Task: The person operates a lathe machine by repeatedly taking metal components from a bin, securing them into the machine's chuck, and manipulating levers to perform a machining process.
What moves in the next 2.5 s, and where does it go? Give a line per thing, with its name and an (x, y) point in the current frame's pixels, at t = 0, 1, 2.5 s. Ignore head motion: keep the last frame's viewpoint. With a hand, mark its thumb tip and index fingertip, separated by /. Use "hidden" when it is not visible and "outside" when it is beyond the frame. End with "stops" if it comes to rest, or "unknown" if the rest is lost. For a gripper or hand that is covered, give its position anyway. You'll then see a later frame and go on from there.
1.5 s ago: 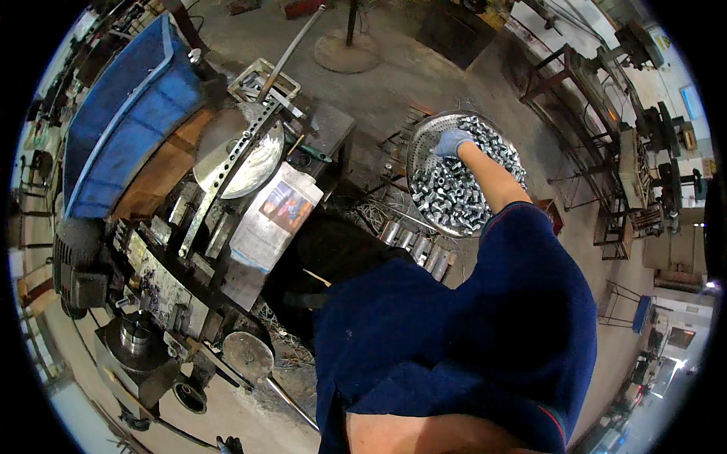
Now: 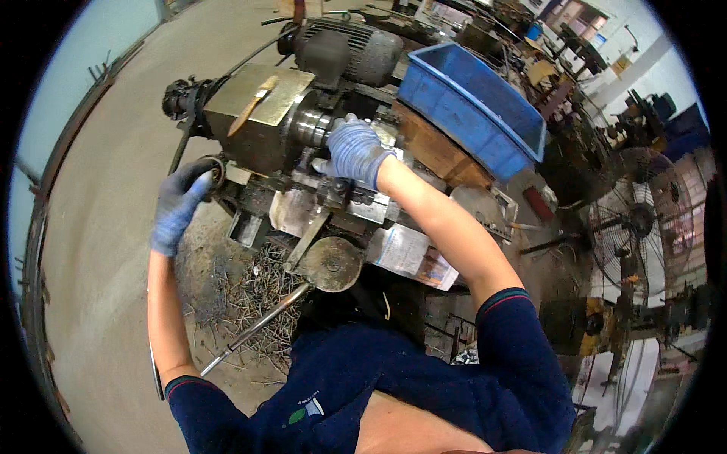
small metal component: (336, 125) (339, 125) (327, 138)
long steel chuck lever: (178, 157) (138, 222) (149, 191)
left hand: (208, 178)/(209, 165) (132, 250)/(130, 250) (246, 281)/(244, 271)
right hand: (318, 168)/(344, 147) (320, 132)/(331, 123) (522, 247)/(533, 238)

